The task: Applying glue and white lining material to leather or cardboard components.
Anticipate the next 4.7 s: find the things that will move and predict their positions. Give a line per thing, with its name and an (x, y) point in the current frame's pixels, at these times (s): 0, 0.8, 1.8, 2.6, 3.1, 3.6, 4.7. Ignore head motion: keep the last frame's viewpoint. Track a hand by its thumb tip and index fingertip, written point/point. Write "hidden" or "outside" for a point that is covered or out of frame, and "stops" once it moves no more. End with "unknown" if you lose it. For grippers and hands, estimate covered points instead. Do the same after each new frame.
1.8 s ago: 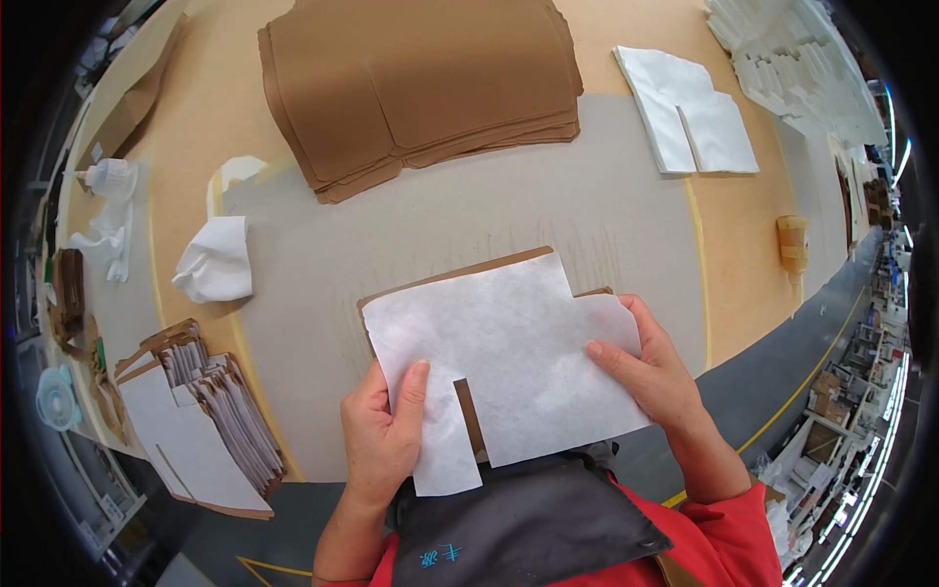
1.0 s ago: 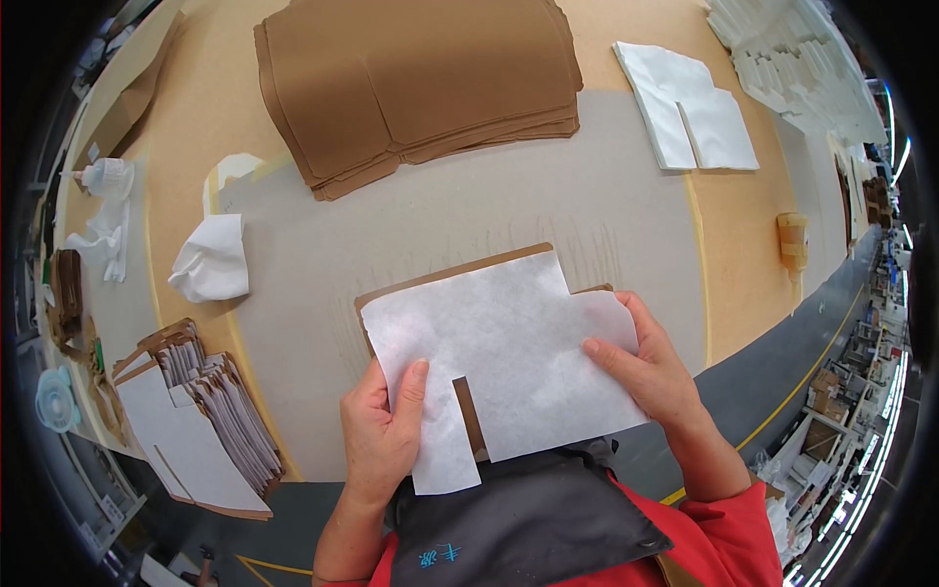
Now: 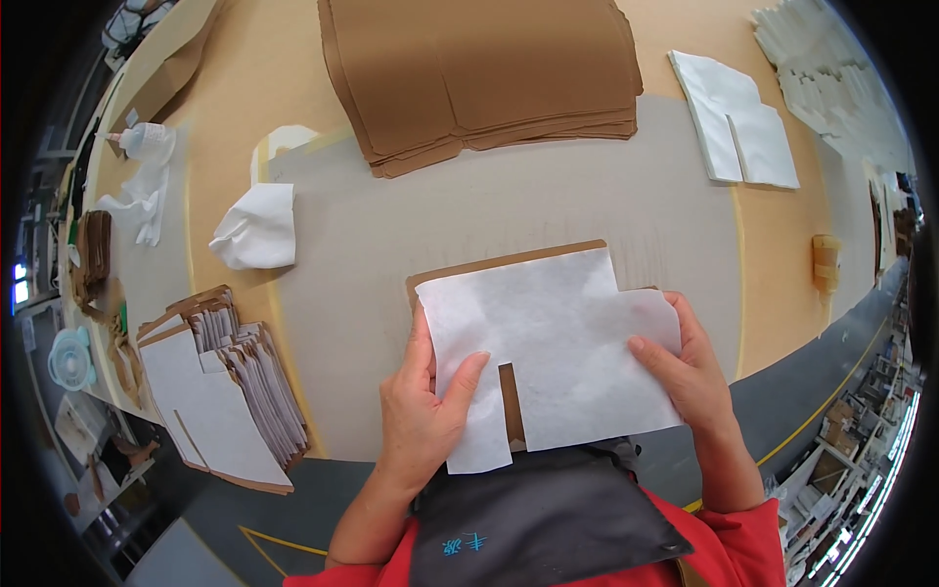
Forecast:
white slotted lining sheet: (549, 354) (550, 351) (555, 346) (539, 327) (550, 333) (542, 331) (537, 339)
left hand: (477, 355)/(427, 296) (485, 357)/(454, 297) (528, 359)/(544, 304) (591, 359)/(623, 320) (602, 400)/(636, 375) (594, 407)/(641, 393) (449, 419)/(466, 412)
right hand: (633, 339)/(636, 307) (638, 340)/(642, 303) (634, 338)/(642, 306) (652, 372)/(667, 331) (677, 385)/(688, 346) (691, 381)/(706, 344) (532, 439)/(530, 408)

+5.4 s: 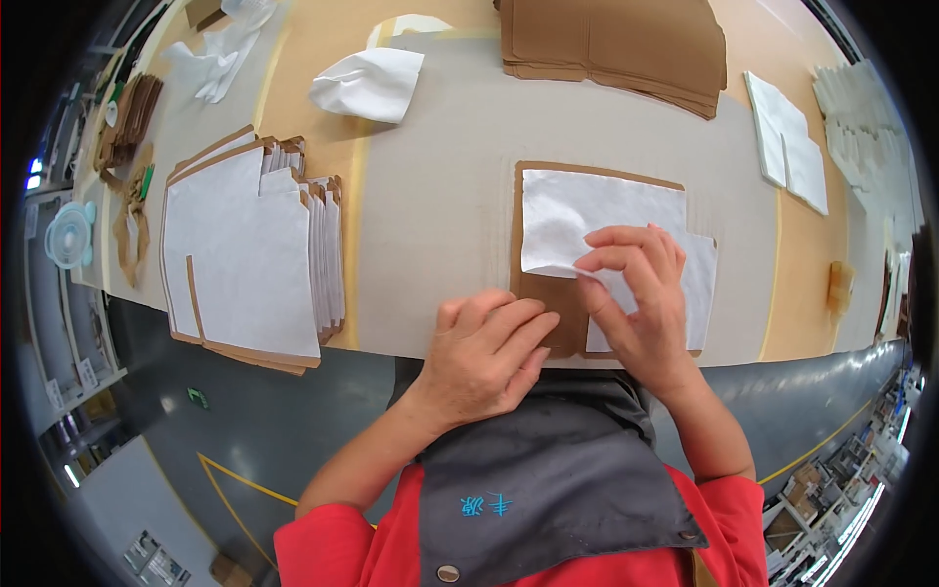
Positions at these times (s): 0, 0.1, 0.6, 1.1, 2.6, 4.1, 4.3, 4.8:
white slotted lining sheet: (605, 220) (605, 214) (614, 251) (614, 261) stops
left hand: (530, 348)/(546, 315) (539, 348)/(554, 315) (521, 315)/(556, 287) (521, 333)/(543, 317) (542, 328)/(571, 293) (487, 362)/(535, 348) (485, 353)/(537, 336) (590, 247)/(604, 196)
right hand: (592, 280)/(592, 267) (604, 258)/(609, 244) (581, 332)/(572, 319) (581, 339)/(572, 328) (581, 287)/(574, 248) (626, 383)/(638, 341) (644, 385)/(671, 332) (587, 278)/(618, 199)

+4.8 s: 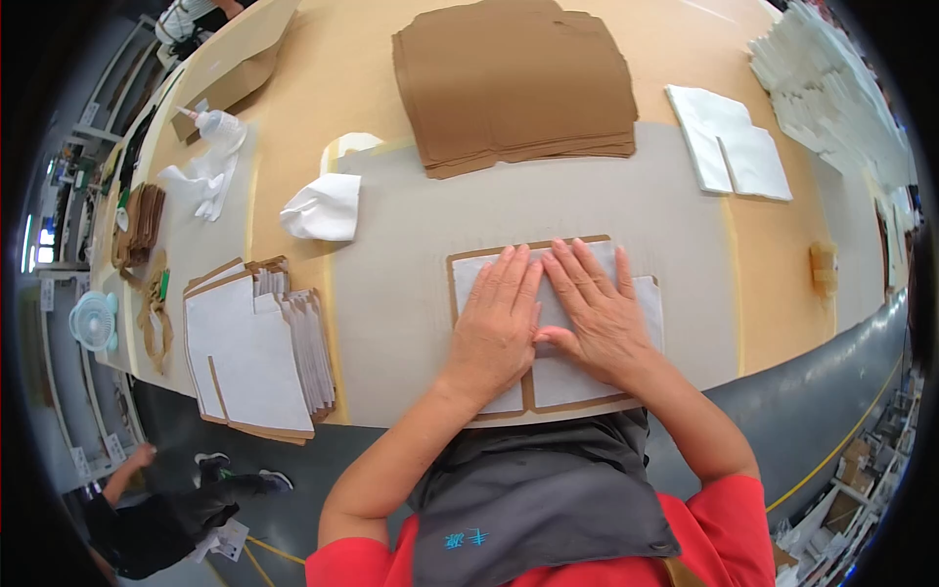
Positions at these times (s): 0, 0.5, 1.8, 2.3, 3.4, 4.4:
white slotted lining sheet: (552, 320) (552, 320) (572, 305) (546, 333) (240, 357) (240, 357)
brown notched leather panel: (550, 326) (550, 326) (565, 309) (543, 340) (239, 358) (239, 358)
brown notched leather panel: (516, 81) (516, 81) (516, 81) (516, 81) (509, 68) (500, 66)
left hand: (534, 310)/(536, 262) (513, 387)/(516, 324) (561, 338)/(551, 271) (484, 360)/(400, 299) (269, 418)/(242, 406) (434, 390)/(428, 371)
right hand: (535, 339)/(553, 260) (575, 366)/(605, 277) (591, 240)/(595, 224) (631, 274)/(646, 262) (471, 146)/(474, 147) (468, 130)/(479, 133)

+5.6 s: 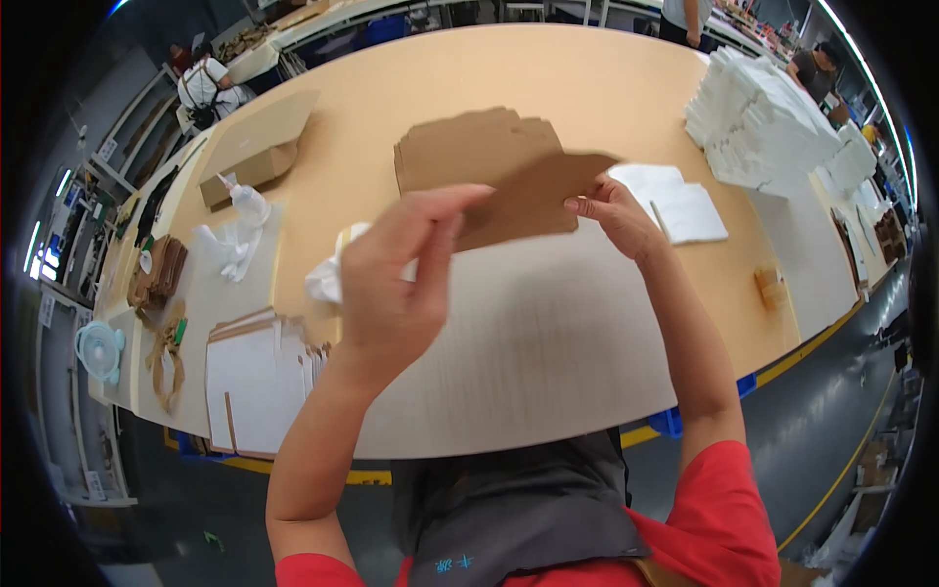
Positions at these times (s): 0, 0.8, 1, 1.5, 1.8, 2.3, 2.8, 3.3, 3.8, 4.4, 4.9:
brown notched leather panel: (528, 195) (516, 370) stops
amber glue squeeze bottle: (770, 289) (770, 289) (770, 289) (770, 277) (791, 271) (487, 228) (393, 234) (393, 208) (574, 283) (510, 339) (505, 348)
crumpled white cloth: (326, 280) (326, 280) (326, 280) (326, 280) (326, 280) (326, 280) (333, 269) (365, 278) (359, 295) stops
left hand: (435, 218)/(459, 187) (451, 362)/(449, 348) (461, 362)/(462, 336) (601, 394)/(612, 345) (550, 405)/(551, 343) (374, 309)/(366, 277) (357, 284)/(354, 270) (385, 298)/(384, 301) (428, 357)/(429, 328) (466, 382)/(458, 348) (467, 383)/(459, 348)
right hand: (572, 189)/(575, 160) (589, 345)/(608, 338) (604, 335)/(624, 302) (765, 276)/(780, 268) (797, 257)/(780, 250) (514, 228)/(517, 213) (403, 232)/(430, 218) (407, 184)/(427, 175) (612, 291)/(608, 247) (499, 398)/(519, 313) (504, 411)/(528, 323)

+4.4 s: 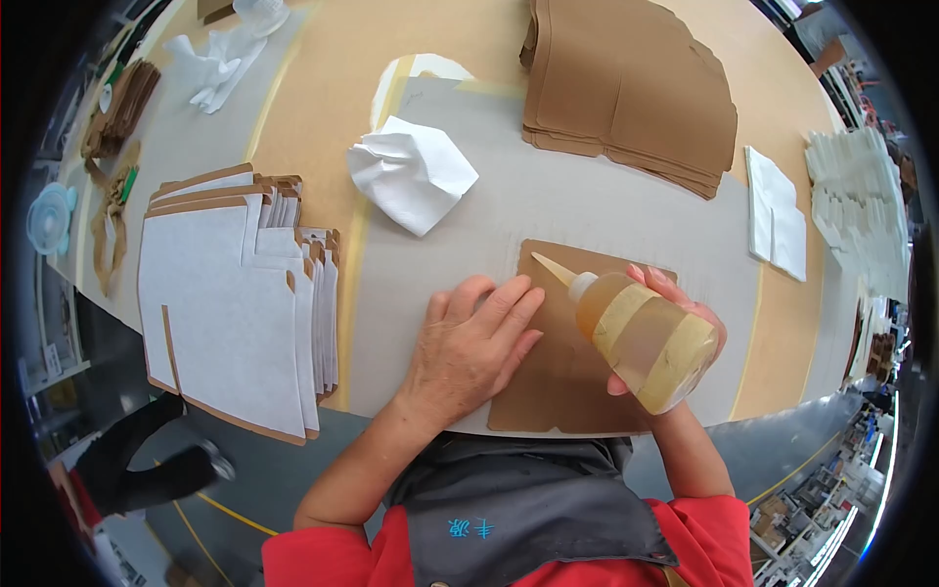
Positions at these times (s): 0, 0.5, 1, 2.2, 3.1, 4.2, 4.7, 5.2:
amber glue squeeze bottle: (643, 338) (638, 352) (692, 365) (741, 385) (744, 426) (701, 467) (668, 456) (671, 415)
left hand: (525, 338)/(537, 294) (526, 338)/(537, 294) (521, 336)/(531, 292) (500, 333)/(517, 294) (493, 319)/(518, 285) (498, 310)/(519, 281) (501, 316)/(527, 287) (497, 356)/(533, 338)
right hand: (578, 388)/(651, 297) (586, 412)/(670, 326) (629, 405)/(718, 349) (726, 421)/(758, 357) (733, 454)/(765, 412) (693, 492)/(715, 431) (682, 481)/(689, 407) (636, 467)/(710, 373)

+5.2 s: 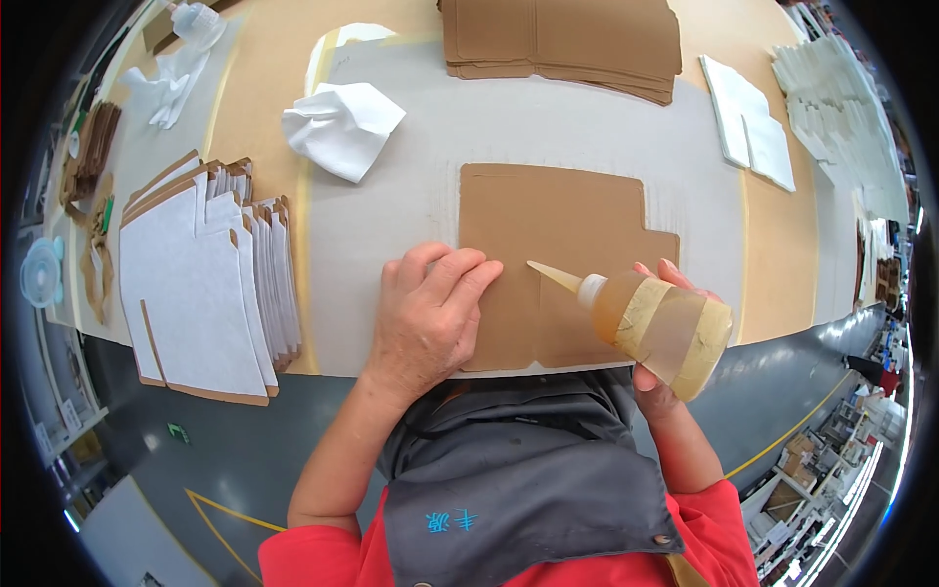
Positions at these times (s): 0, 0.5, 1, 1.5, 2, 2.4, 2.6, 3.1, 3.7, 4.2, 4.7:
amber glue squeeze bottle: (657, 326) (681, 320) (679, 356) (711, 319) (672, 291) (664, 341) (659, 350) (652, 296) (626, 169) (617, 268) (667, 297)
left hand: (462, 295)/(493, 268) (462, 296)/(493, 270) (455, 289)/(490, 263) (430, 282)/(467, 251) (434, 285)/(472, 255) (433, 283)/(472, 253) (433, 283)/(473, 254) (404, 266)/(438, 234) (399, 270)/(432, 242) (397, 267)/(432, 235) (396, 262)/(429, 230)
right hand: (631, 396)/(699, 282) (668, 375)/(710, 270) (682, 401)/(693, 299) (739, 361)/(724, 281) (696, 324)/(691, 245) (681, 383)/(673, 291) (673, 392)/(665, 299) (705, 313)/(651, 248) (659, 178)/(629, 142) (645, 289)/(627, 217) (725, 308)/(680, 247)

